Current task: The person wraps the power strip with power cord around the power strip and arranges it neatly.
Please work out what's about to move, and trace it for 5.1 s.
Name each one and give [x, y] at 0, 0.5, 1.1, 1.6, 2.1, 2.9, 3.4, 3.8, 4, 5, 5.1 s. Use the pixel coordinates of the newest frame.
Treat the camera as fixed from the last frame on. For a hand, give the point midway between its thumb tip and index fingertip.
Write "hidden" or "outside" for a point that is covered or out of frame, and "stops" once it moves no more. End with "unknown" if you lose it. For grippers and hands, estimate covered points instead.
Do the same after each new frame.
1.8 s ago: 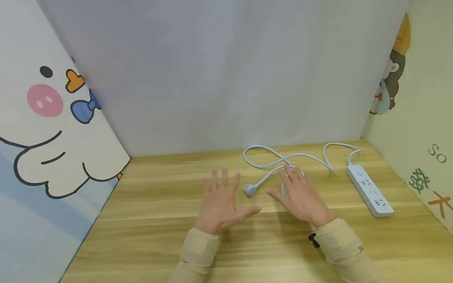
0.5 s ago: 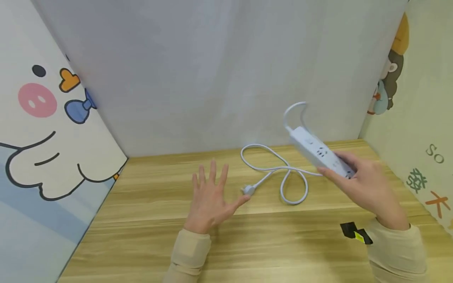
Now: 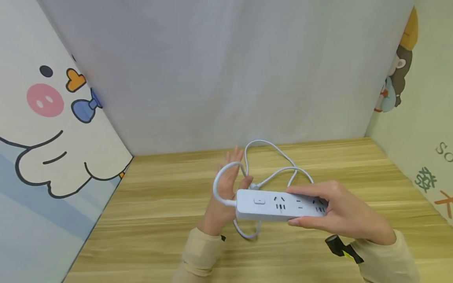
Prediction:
white power strip with cord: [283, 206] [292, 162] [304, 171] [295, 233] [305, 164] [299, 177] [289, 242] [296, 210] [301, 187] [303, 161] [296, 167]
left hand: [243, 167] [277, 191] [256, 200] [240, 176] [269, 188] [257, 192] [256, 188] [259, 188] [253, 194] [262, 199] [261, 197]
right hand: [283, 204] [289, 170] [306, 178] [294, 224] [303, 168] [298, 181] [284, 239] [295, 208] [298, 189] [300, 168] [295, 174]

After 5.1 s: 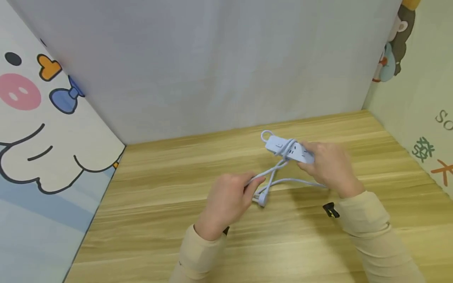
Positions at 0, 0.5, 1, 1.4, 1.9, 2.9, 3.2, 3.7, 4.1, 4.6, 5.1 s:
white power strip with cord: [290, 150] [276, 212] [280, 192] [284, 151] [283, 142] [292, 134] [304, 139] [273, 197] [278, 240] [271, 248] [290, 195]
left hand: [256, 182] [247, 174] [254, 170] [261, 179] [259, 181] [242, 172] [236, 165] [237, 166] [234, 163] [243, 162] [260, 170]
right hand: [291, 155] [276, 207] [279, 187] [281, 155] [282, 146] [293, 141] [302, 147] [277, 196] [276, 230] [272, 238] [288, 187]

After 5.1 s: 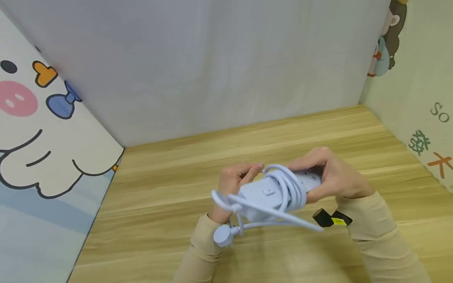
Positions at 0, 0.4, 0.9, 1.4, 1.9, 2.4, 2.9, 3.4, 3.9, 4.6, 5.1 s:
white power strip with cord: [285, 193] [283, 146] [282, 133] [287, 130] [291, 126] [295, 124] [287, 127] [291, 126] [277, 147] [297, 146] [285, 156]
left hand: [256, 168] [264, 174] [268, 179] [257, 164] [229, 146] [203, 163] [226, 165] [247, 181] [215, 143] [158, 161] [212, 140]
right hand: [282, 184] [283, 148] [280, 137] [284, 135] [290, 133] [293, 131] [288, 133] [290, 133] [277, 150] [296, 148] [285, 155]

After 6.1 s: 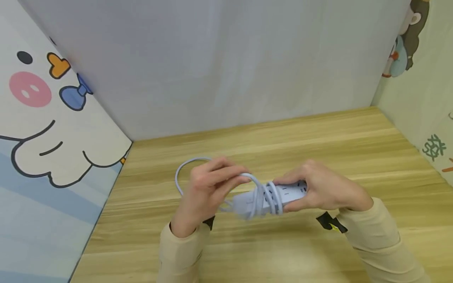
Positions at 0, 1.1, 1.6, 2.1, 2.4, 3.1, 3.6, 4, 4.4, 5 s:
white power strip with cord: [270, 199] [292, 139] [294, 137] [270, 188] [272, 208] [287, 147] [281, 145] [269, 159] [268, 183] [277, 199]
left hand: [244, 176] [259, 174] [261, 175] [248, 173] [251, 175] [262, 173] [260, 175] [249, 166] [249, 178] [262, 171]
right hand: [271, 192] [291, 141] [292, 143] [270, 183] [273, 201] [284, 151] [282, 148] [271, 160] [267, 182] [279, 193]

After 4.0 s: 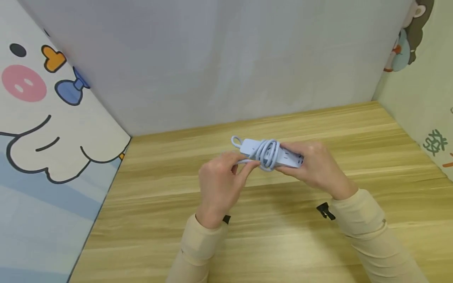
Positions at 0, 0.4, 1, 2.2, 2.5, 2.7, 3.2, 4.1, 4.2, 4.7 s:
white power strip with cord: [270, 155] [270, 179] [279, 195] [275, 144] [277, 141] [277, 138] [307, 120] [271, 218] [270, 227] [275, 175]
left hand: [250, 162] [250, 174] [263, 167] [262, 169] [262, 166] [262, 165] [257, 165] [237, 163] [237, 161] [252, 160]
right hand: [272, 156] [268, 178] [280, 190] [278, 146] [280, 147] [281, 149] [307, 136] [283, 213] [281, 219] [281, 174]

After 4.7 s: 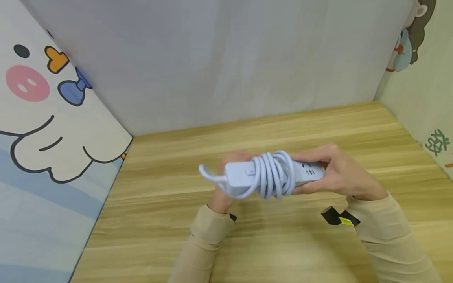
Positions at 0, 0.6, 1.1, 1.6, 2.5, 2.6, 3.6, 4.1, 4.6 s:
white power strip with cord: [276, 175] [290, 131] [278, 152] [261, 190] [266, 210] [266, 212] [268, 196] [270, 188] [267, 186]
left hand: [253, 159] [263, 176] [265, 181] [253, 167] [250, 167] [251, 169] [252, 169] [250, 172] [244, 170]
right hand: [281, 173] [293, 141] [283, 158] [268, 186] [270, 201] [270, 202] [269, 189] [275, 181] [271, 181]

